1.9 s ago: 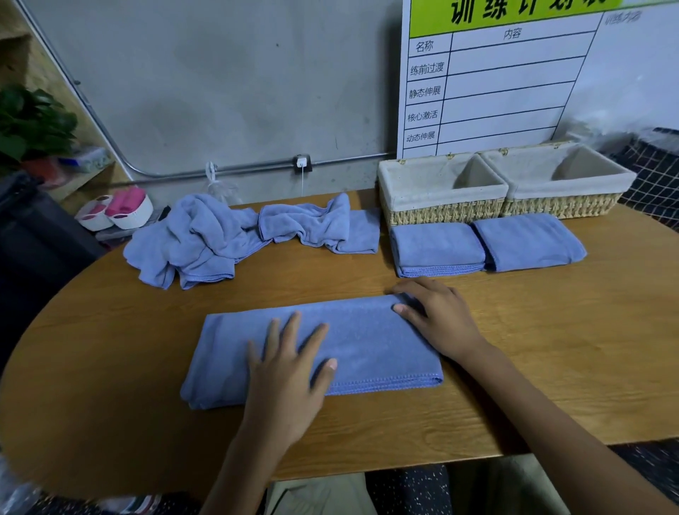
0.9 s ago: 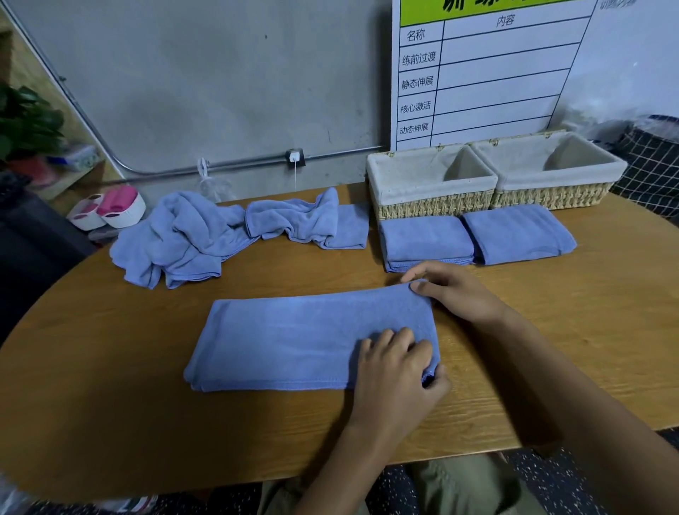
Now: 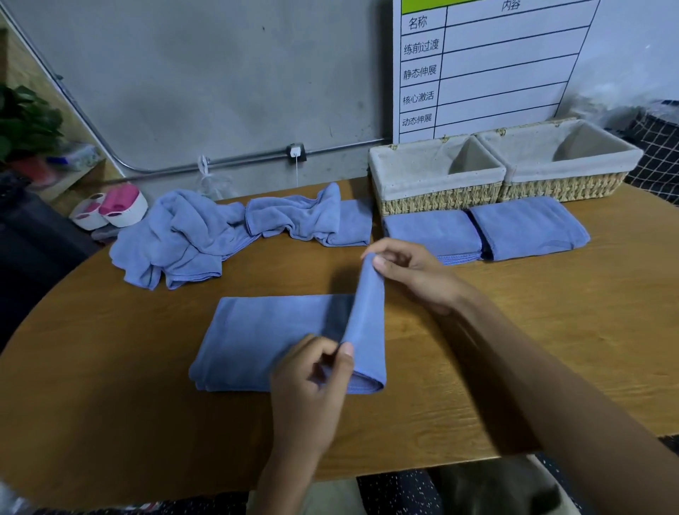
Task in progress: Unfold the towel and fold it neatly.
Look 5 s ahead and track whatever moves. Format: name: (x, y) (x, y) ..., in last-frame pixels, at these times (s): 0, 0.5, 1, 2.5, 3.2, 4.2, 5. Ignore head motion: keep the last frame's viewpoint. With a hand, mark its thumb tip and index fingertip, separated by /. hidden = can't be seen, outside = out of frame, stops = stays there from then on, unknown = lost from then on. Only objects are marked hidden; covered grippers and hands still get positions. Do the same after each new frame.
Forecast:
blue towel: (297, 338) (286, 339) (297, 327) (303, 321) (303, 316) (301, 318) (303, 303)
left hand: (348, 340)/(342, 371) (310, 378)/(300, 383) (381, 395)/(343, 372) (273, 332)/(260, 297) (292, 350)/(275, 310) (259, 300)/(269, 288) (289, 303)/(291, 282)
right hand: (374, 261)/(365, 262) (320, 287)/(323, 283) (360, 305)/(355, 293) (345, 306)/(333, 302) (343, 316)/(336, 279) (329, 281)/(329, 284) (311, 297)/(308, 278)

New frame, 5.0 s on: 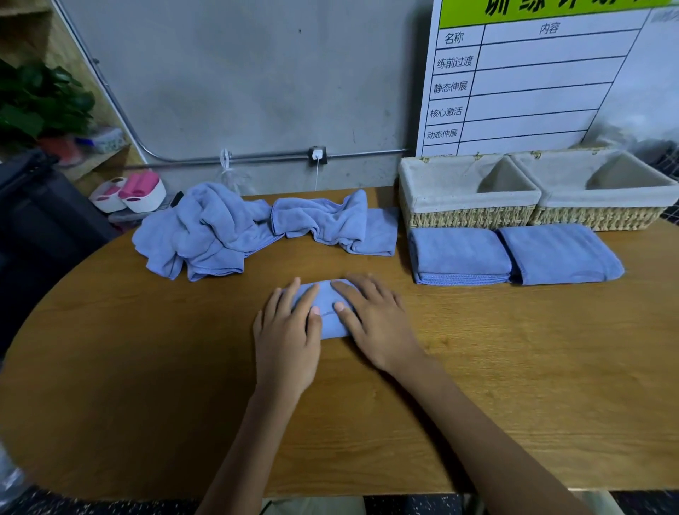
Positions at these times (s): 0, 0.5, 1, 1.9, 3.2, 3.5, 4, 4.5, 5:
blue towel: (327, 309) (333, 318) (340, 320) (406, 324) (425, 308) (437, 302) (482, 248) (500, 222) (500, 226)
left hand: (314, 308)/(315, 286) (312, 326)/(304, 292) (323, 329)/(314, 297) (375, 355)/(357, 282) (368, 284)/(368, 285) (372, 296)/(364, 284) (407, 246)/(402, 233) (439, 223)/(436, 220) (351, 241)/(354, 247)
right hand: (337, 303)/(334, 283) (352, 310)/(347, 285) (359, 315)/(354, 288) (403, 351)/(400, 289) (414, 331)/(412, 295) (436, 287)/(433, 259) (474, 229)/(485, 208) (489, 220)/(501, 211) (398, 252)/(397, 248)

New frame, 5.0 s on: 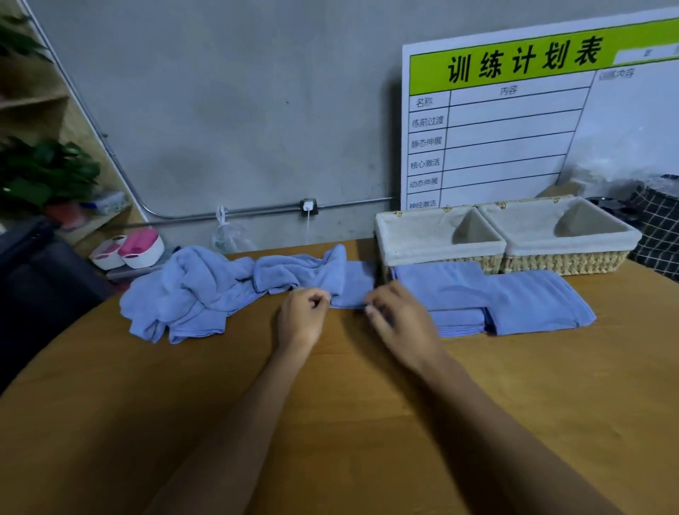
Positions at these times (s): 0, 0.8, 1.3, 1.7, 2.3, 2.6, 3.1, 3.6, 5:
blue towel: (311, 275) (305, 338) (266, 388) (292, 418) (282, 358) (282, 350) (276, 350) (322, 309) (358, 442)
left hand: (328, 296)/(331, 301) (275, 357)/(268, 372) (205, 323)/(207, 342) (280, 375)/(284, 361) (228, 276)/(217, 278) (230, 279)/(216, 288) (204, 248)/(186, 254) (161, 245)/(151, 251) (290, 417)/(297, 371)
right hand: (369, 307)/(367, 304) (365, 364)/(354, 349) (374, 319)/(373, 333) (344, 372)/(344, 362) (341, 330)/(360, 338) (369, 296)/(377, 300) (412, 313)/(411, 318) (487, 255)/(466, 244) (486, 355)/(496, 354)

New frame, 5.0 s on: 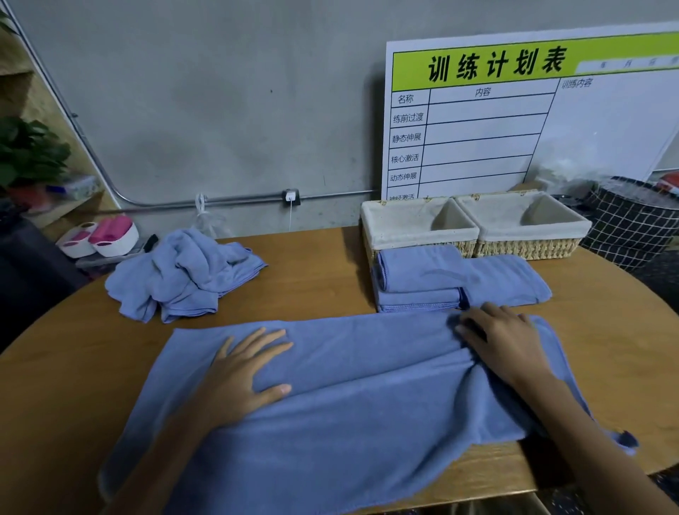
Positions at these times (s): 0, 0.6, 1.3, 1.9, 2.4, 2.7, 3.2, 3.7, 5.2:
blue towel: (350, 404) (356, 406) (363, 408) (370, 407) (373, 409) (371, 409) (408, 397) (387, 403) (364, 410)
left hand: (288, 384)/(291, 345) (286, 396)/(287, 344) (294, 390)/(282, 339) (256, 379)/(244, 352) (245, 380)/(229, 354) (182, 389)/(175, 376) (209, 370)/(194, 349) (154, 420)/(152, 392) (269, 376)/(256, 351)
right hand: (462, 327)/(470, 328) (482, 338)/(471, 322) (478, 351)/(478, 318) (494, 337)/(502, 322) (492, 337)/(494, 312) (507, 331)/(509, 321) (274, 377)/(269, 355) (244, 374)/(250, 348) (342, 351)/(335, 337)

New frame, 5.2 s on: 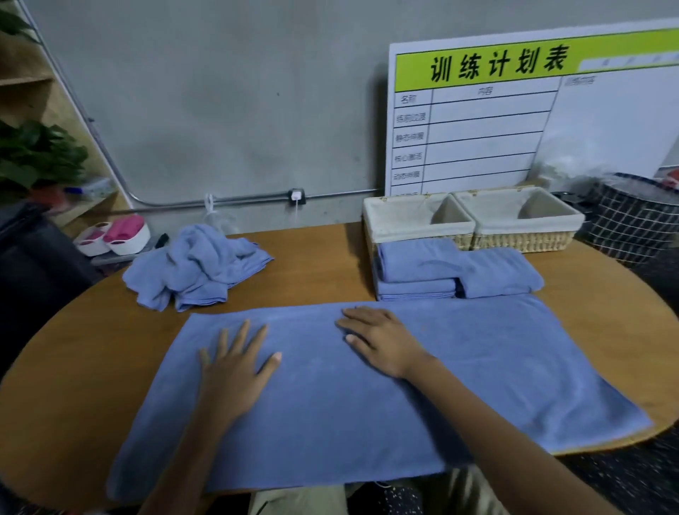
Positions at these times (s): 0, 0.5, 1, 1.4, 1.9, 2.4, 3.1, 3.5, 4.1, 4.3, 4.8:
blue towel: (366, 391) (374, 390) (376, 382) (377, 384) (383, 384) (383, 384) (378, 382) (375, 384) (383, 383) (393, 372) (387, 373)
left hand: (279, 357)/(266, 337) (376, 343)/(370, 322) (428, 362)/(408, 324) (421, 362)/(407, 325) (421, 360)/(408, 325) (421, 362)/(408, 325) (423, 363)/(409, 327) (314, 306)/(310, 296) (311, 311)/(310, 303) (308, 302)/(302, 305) (284, 308)/(280, 306)
right hand: (346, 334)/(340, 324) (499, 325)/(491, 315) (562, 325)/(557, 323) (559, 361)/(557, 332) (598, 401)/(563, 349) (604, 367)/(583, 364) (554, 324)/(553, 319) (534, 302)/(541, 296) (543, 291)/(535, 283) (557, 273)/(545, 261) (537, 280)/(535, 285)

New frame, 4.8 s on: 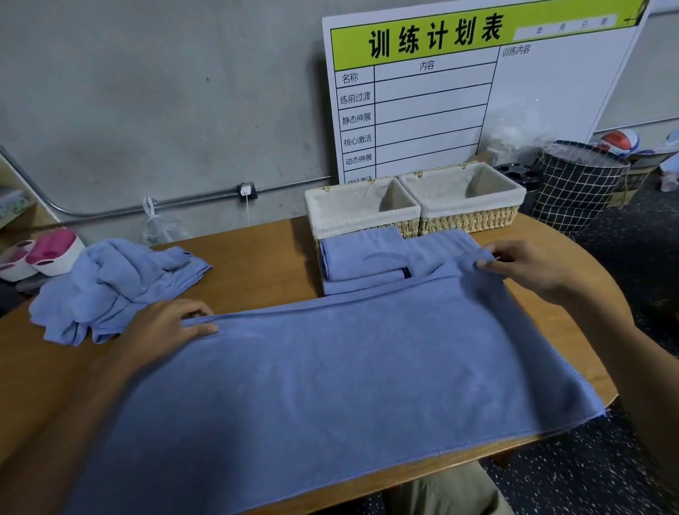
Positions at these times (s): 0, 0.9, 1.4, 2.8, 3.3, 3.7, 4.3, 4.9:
blue towel: (334, 382) (335, 378) (334, 378) (309, 366) (311, 379) (308, 381) (314, 385) (317, 379)
left hand: (216, 326)/(211, 325) (180, 318)/(182, 325) (228, 315)/(229, 313) (230, 378)/(222, 373) (208, 419)/(197, 414) (192, 445)/(186, 433) (211, 400)/(212, 403) (260, 387)/(242, 361)
right hand: (479, 263)/(478, 267) (482, 243)/(483, 249) (365, 297)/(357, 284) (393, 334)/(406, 329) (433, 348)/(447, 339) (459, 369)/(471, 355) (487, 323)/(513, 348) (386, 360)/(380, 326)

